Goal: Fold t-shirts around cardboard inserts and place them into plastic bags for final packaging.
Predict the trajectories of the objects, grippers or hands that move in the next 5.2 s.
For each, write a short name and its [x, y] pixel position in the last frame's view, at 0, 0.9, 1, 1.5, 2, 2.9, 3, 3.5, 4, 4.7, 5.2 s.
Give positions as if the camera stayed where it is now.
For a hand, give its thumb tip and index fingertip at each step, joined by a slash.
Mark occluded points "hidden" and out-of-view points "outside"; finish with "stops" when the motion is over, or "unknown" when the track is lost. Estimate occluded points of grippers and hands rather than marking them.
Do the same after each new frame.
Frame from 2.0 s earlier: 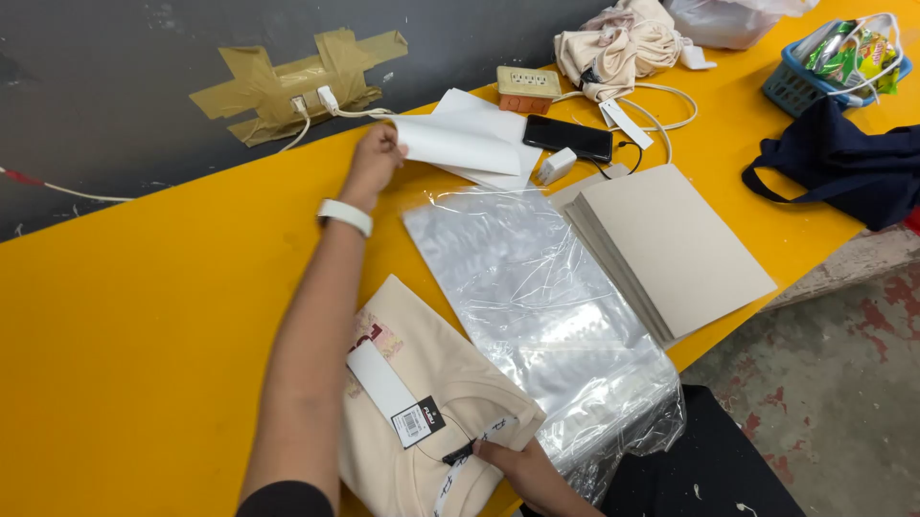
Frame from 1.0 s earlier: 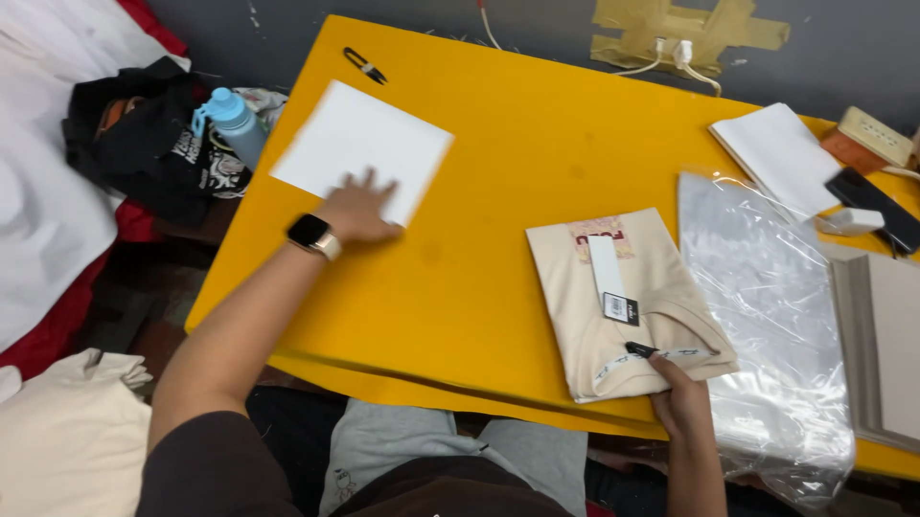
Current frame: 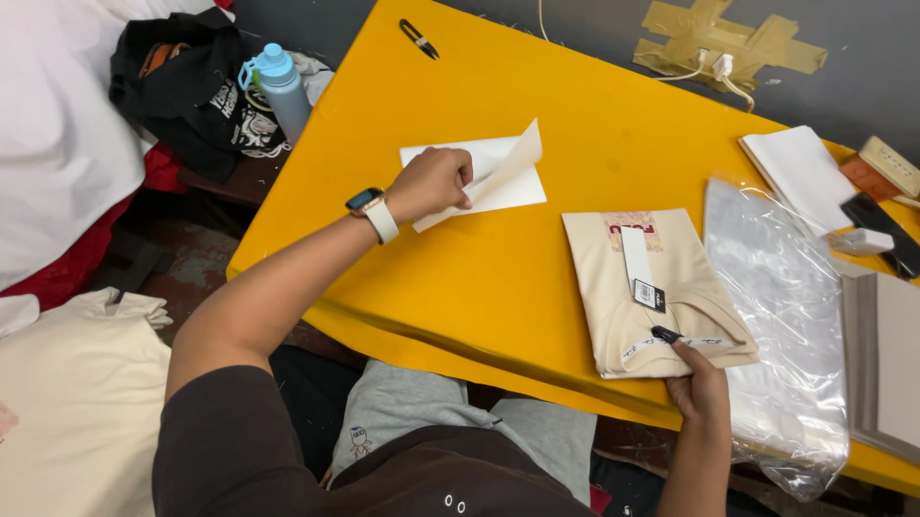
folded cream t-shirt with tags: [651, 294] [746, 320] [765, 335] [694, 355] [652, 352] [602, 318] [603, 315] [592, 300] [593, 303] [585, 305] [584, 303]
white tissue paper sheet: [496, 180] [488, 79] [494, 101] [551, 216] [542, 251] [513, 233] [513, 233] [503, 226] stops
left hand: [464, 204]/[464, 187] [546, 52]/[550, 54] [585, 100]/[584, 109] [567, 251]/[564, 252] [534, 267]/[546, 241] [522, 249]/[544, 239] [521, 249]/[544, 238] [487, 219]/[457, 186] [489, 218]/[454, 181] [505, 256]/[520, 242] [501, 253]/[516, 235]
right hand: [677, 344]/[687, 328] [746, 389]/[742, 361] [767, 407]/[760, 397] [745, 413]/[732, 386] [708, 392]/[713, 361] [656, 346]/[657, 329] [655, 342]/[658, 327] [628, 309]/[631, 292] [593, 314]/[601, 277] [606, 278]/[625, 250] [602, 295]/[606, 264]

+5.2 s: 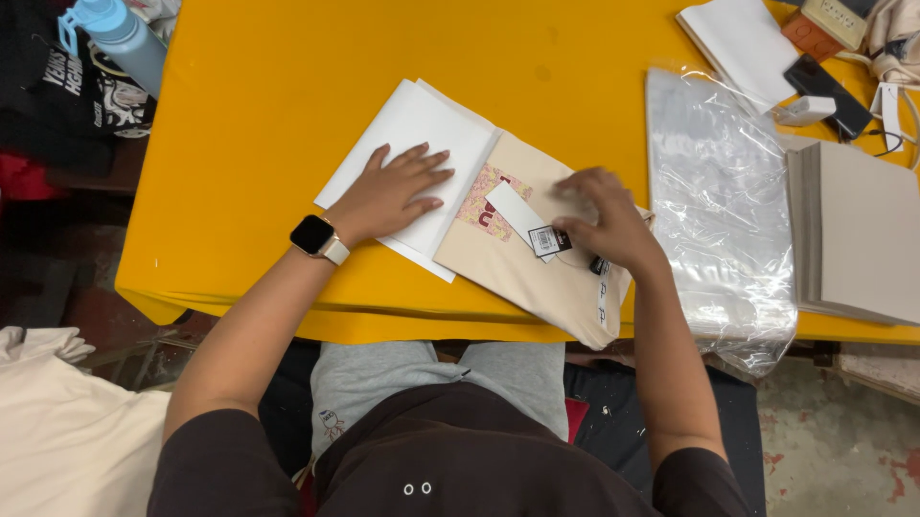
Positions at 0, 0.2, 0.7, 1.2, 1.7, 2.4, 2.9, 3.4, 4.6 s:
folded cream t-shirt with tags: [538, 237] [539, 235] [538, 234] [539, 238] [571, 264] [583, 271] [580, 272] [575, 273] [572, 246]
white tissue paper sheet: [438, 165] [432, 157] [434, 161] [433, 167] [524, 174] [523, 215] [521, 217] [522, 218] [520, 228]
left hand: [439, 200]/[453, 175] [447, 245]/[455, 199] [438, 266]/[453, 207] [415, 186]/[377, 129] [544, 203]/[545, 211] [526, 226]/[541, 199] [522, 224]/[530, 207] [525, 270]/[542, 241] [517, 167]/[530, 140]
right hand: [555, 224]/[555, 189] [548, 256]/[551, 209] [540, 267]/[550, 209] [544, 242]/[542, 208] [638, 209]/[632, 201] [574, 219]/[582, 209] [562, 227]/[563, 214] [566, 215]/[571, 204] [507, 267]/[537, 195]

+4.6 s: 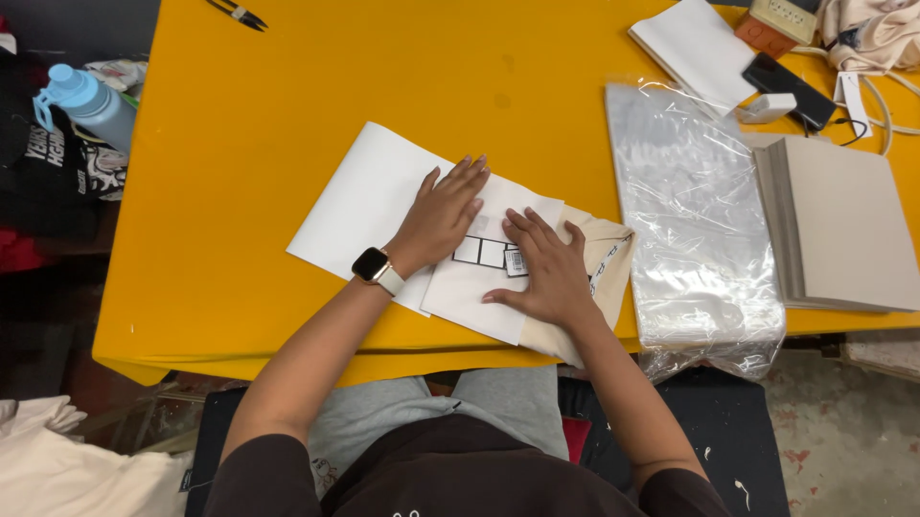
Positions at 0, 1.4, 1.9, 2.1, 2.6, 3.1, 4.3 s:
folded cream t-shirt with tags: [543, 273] [568, 279] [603, 255] [603, 255] [556, 262] [543, 271] [540, 272]
white tissue paper sheet: [492, 258] [511, 252] [578, 200] [578, 200] [504, 245] [488, 250] [485, 252]
white tissue paper sheet: [359, 201] [466, 40] [736, 30] stops
clear plastic bag: hidden hidden [733, 206] [736, 211] [446, 51] [350, 71] [362, 104]
left hand: [480, 200]/[491, 172] [429, 25]/[419, 0] [689, 84]/[662, 44] [668, 87]/[673, 93] [313, 13]/[323, 14] [511, 115]/[499, 93] [415, 153]/[431, 135]
right hand: [478, 301]/[503, 226] [508, 285]/[522, 214] [527, 275]/[542, 213] [524, 277]/[541, 236] [501, 283]/[519, 212] [484, 296]/[504, 222] [509, 201]/[520, 177]

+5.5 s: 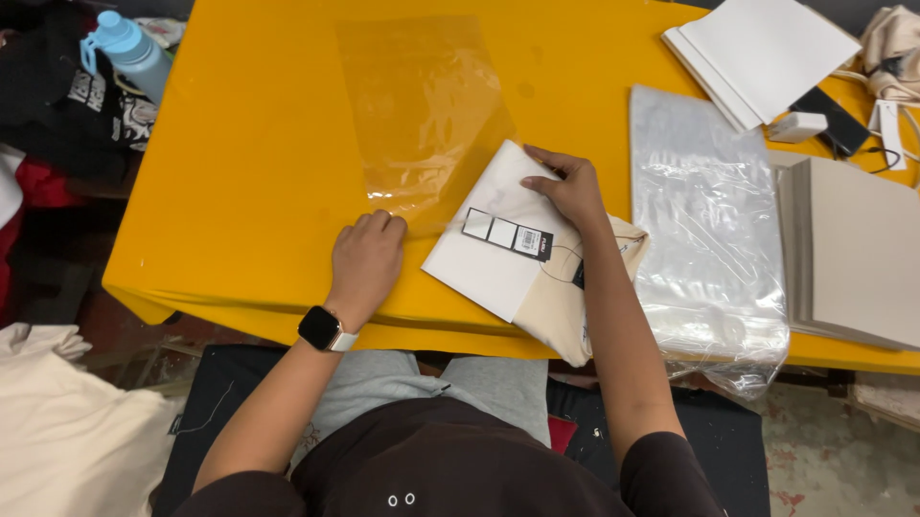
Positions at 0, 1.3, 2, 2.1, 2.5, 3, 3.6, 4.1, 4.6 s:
folded cream t-shirt with tags: [539, 258] [540, 258] [538, 258] [538, 259] [539, 262] [541, 260] [544, 251] [548, 240] [545, 240]
white tissue paper sheet: [493, 233] [492, 234] [487, 238] [487, 239] [490, 237] [497, 233] [512, 217] [520, 205] [518, 203]
clear plastic bag: [424, 122] [397, 65] [444, 71] [446, 72] [451, 102] [427, 146] [430, 168] [438, 139] [439, 149]
left hand: [393, 243]/[400, 237] [423, 136]/[434, 116] [491, 153]/[512, 143] [482, 166]/[508, 157] [413, 219]/[423, 191] [407, 277]/[418, 277] [469, 295]/[476, 293] [415, 224]/[417, 224] [436, 245]/[442, 241]
right hand: [521, 181]/[528, 145] [524, 184]/[544, 131] [522, 183]/[567, 116] [522, 184]/[570, 113] [519, 184]/[525, 156] [531, 181]/[535, 157] [548, 169]/[561, 146] [565, 164]/[582, 136] [568, 163]/[586, 139]

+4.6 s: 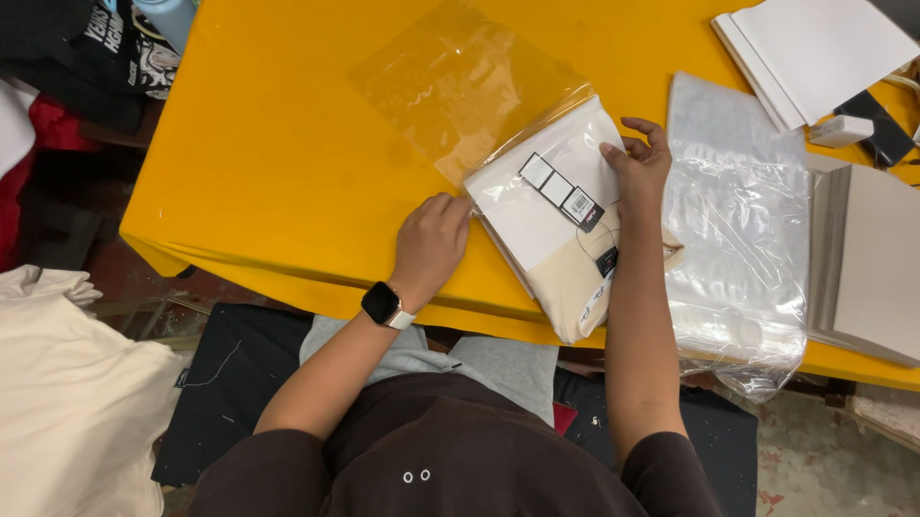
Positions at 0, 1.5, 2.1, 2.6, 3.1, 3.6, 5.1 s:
folded cream t-shirt with tags: [568, 223] [587, 230] [589, 234] [541, 216] [531, 216] [509, 158] [485, 240]
white tissue paper sheet: [543, 182] [566, 184] [577, 189] [525, 171] [515, 175] [494, 117] [450, 265]
clear plastic bag: [482, 115] [525, 118] [555, 121] [500, 114] [489, 130] [489, 120] [485, 240]
left hand: [461, 218]/[468, 214] [524, 236]/[525, 237] [522, 235]/[519, 241] [466, 241]/[467, 244] [490, 279]/[488, 280] [484, 265]/[493, 266] [473, 154]/[437, 128]
right hand: [603, 145]/[625, 121] [652, 185]/[653, 185] [635, 330]/[647, 231] [591, 303]/[604, 211] [588, 300]/[584, 216] [567, 237]/[602, 180] [576, 255]/[585, 268]

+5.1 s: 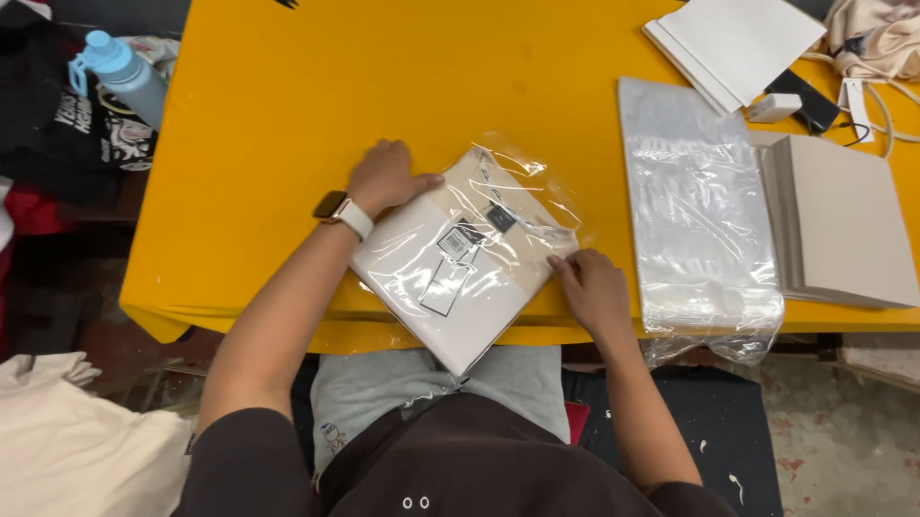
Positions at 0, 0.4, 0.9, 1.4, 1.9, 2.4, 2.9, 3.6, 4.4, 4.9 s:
folded cream t-shirt with tags: [467, 258] [458, 207] [439, 242] [509, 311] [464, 249] [460, 44] [458, 134] stops
white tissue paper sheet: [438, 287] [434, 271] [438, 278] [515, 317] [440, 274] [449, 184] [456, 107] stops
clear plastic bag: [467, 258] [458, 209] [444, 250] [515, 242] [474, 213] [463, 60] [458, 170] [482, 149] [480, 180] [475, 186]
left hand: [443, 181]/[405, 162] [391, 129]/[400, 128] [331, 181]/[339, 146] [320, 272]/[348, 151] [414, 142]/[403, 140] outside/[384, 2] [390, 208]/[396, 187] [437, 172]/[434, 140] [451, 217]/[454, 170] [453, 215]/[455, 168]
right hand: [554, 258]/[564, 270] [574, 194]/[561, 177] [603, 169]/[604, 153] [680, 110]/[675, 78] [629, 221]/[573, 79] [542, 30]/[527, 25] [565, 210]/[563, 189] [560, 204]/[582, 177] [445, 271]/[436, 270] [423, 283]/[431, 289]

